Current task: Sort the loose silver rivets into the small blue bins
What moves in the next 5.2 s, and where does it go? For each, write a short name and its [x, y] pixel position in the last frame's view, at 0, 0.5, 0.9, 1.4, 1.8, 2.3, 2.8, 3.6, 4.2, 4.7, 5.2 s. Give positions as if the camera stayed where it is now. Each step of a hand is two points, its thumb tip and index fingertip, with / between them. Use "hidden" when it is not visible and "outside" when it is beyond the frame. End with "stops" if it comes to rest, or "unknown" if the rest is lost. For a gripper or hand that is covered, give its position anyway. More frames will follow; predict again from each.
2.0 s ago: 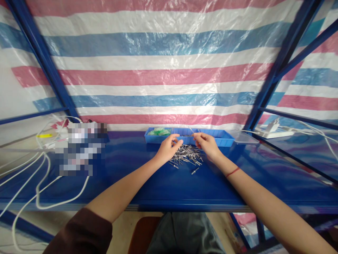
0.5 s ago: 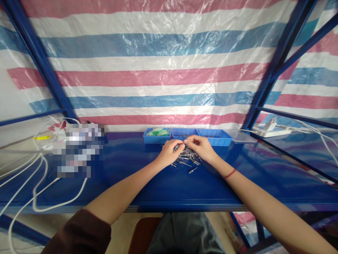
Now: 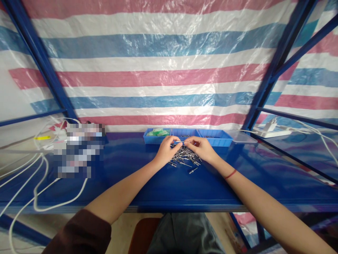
silver rivet: hidden hidden [182, 146] [183, 144] [181, 144] [191, 132] [198, 133] hidden hidden hidden hidden
silver rivet: hidden hidden hidden hidden hidden hidden hidden [183, 144] [182, 141] [202, 129] hidden
left hand: [181, 144]/[180, 142] [186, 162]/[186, 162] [182, 148]/[183, 150] [182, 146]/[184, 148] [182, 146]/[182, 146] [180, 144]/[180, 140] [185, 158]/[185, 155] [182, 145]/[182, 144] [180, 142]/[180, 140] [183, 150]/[184, 146] [183, 156]/[182, 158]
right hand: [184, 143]/[184, 144] [208, 126]/[204, 132] [189, 142]/[187, 142] [184, 143]/[183, 144] [184, 145]/[182, 144] [193, 135]/[194, 140] [199, 131]/[197, 138] [185, 146]/[184, 149] [184, 144]/[183, 145] [201, 130]/[200, 133] [201, 134]/[201, 131]

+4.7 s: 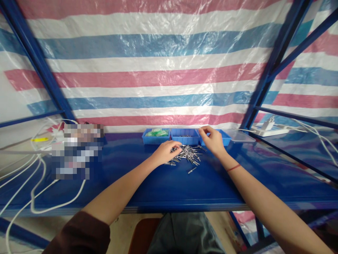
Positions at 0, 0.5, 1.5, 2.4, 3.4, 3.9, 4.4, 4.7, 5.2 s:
silver rivet: hidden hidden [181, 144] [195, 131] hidden hidden hidden hidden hidden
silver rivet: hidden hidden hidden hidden [183, 147] [181, 143] [182, 143] [181, 142] [181, 139]
left hand: [182, 150]/[183, 146] [182, 156]/[180, 158] [179, 145]/[180, 144] [180, 148]/[180, 144] [180, 150]/[181, 151] [179, 144]/[179, 147] [182, 146]/[182, 147] [183, 146]/[183, 145] [178, 142]/[178, 138]
right hand: [200, 130]/[199, 133] [200, 133]/[200, 130] [182, 146]/[181, 146] [196, 132]/[196, 135] [188, 148]/[184, 147] [183, 143]/[182, 143] [183, 143]/[184, 144] [183, 143]/[182, 144] [185, 140]/[184, 143]

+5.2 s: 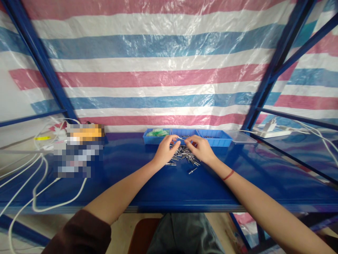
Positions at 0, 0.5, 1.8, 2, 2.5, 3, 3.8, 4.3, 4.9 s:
silver rivet: [182, 139] [202, 133] hidden hidden hidden hidden hidden hidden hidden
silver rivet: hidden hidden [183, 144] [182, 143] [182, 142] [186, 135] hidden hidden hidden
left hand: [179, 143]/[179, 138] [186, 157]/[187, 155] [182, 146]/[184, 147] [182, 145]/[185, 147] [181, 145]/[180, 144] [182, 147]/[181, 141] [173, 170]/[171, 149] [180, 158]/[181, 147] [179, 149]/[180, 148]
right hand: [186, 140]/[185, 143] [201, 131]/[199, 140] [183, 144]/[182, 142] [183, 145]/[182, 145] [183, 143]/[183, 143] [187, 140]/[188, 144] [192, 161]/[193, 147] [181, 157]/[179, 150] [180, 150]/[180, 151]

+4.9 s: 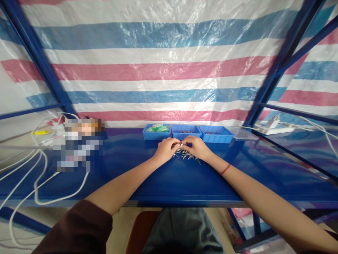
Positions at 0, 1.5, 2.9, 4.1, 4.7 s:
silver rivet: hidden hidden [184, 141] [184, 133] hidden
left hand: [179, 144]/[180, 144] [179, 140]/[179, 138] [183, 144]/[183, 144] [180, 141]/[180, 137] [178, 152]/[178, 154]
right hand: [180, 146]/[180, 146] [184, 139]/[182, 139] [188, 144]/[183, 143] [190, 134]/[188, 135] [204, 129]/[202, 126]

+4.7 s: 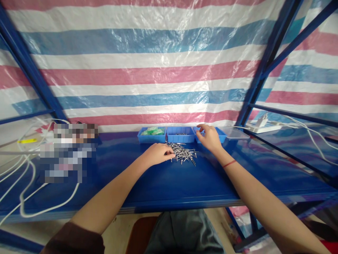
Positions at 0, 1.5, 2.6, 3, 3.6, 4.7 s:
silver rivet: hidden [176, 145] [176, 140] [203, 124] hidden hidden
left hand: [173, 155]/[173, 157] [175, 145]/[177, 145] [174, 142]/[175, 142] [171, 153]/[176, 153] [175, 161]/[177, 161] [177, 148]/[178, 147]
right hand: [198, 131]/[196, 127] [176, 149]/[174, 150] [179, 141]/[178, 142] [204, 125]/[204, 124] [185, 141]/[183, 139] [177, 145]/[175, 145]

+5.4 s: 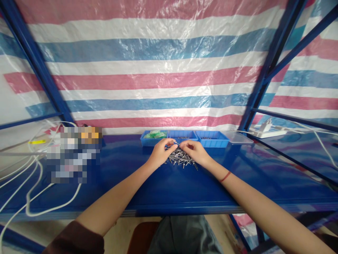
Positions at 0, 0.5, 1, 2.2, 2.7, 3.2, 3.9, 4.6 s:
silver rivet: [177, 144] [203, 138] hidden hidden hidden hidden hidden hidden
silver rivet: hidden hidden hidden [177, 144] [203, 129] hidden hidden hidden
left hand: [176, 146]/[175, 142] [170, 159]/[177, 159] [177, 161]/[177, 162] [175, 144]/[175, 143] [172, 157]/[178, 156] [176, 157]/[176, 160] [176, 147]/[175, 147] [176, 145]/[177, 144]
right hand: [181, 145]/[180, 147] [204, 134]/[203, 136] [188, 140]/[189, 147] [180, 147]/[180, 147] [204, 130]/[205, 132] [192, 140]/[191, 142] [179, 148]/[180, 151] [179, 147]/[180, 151]

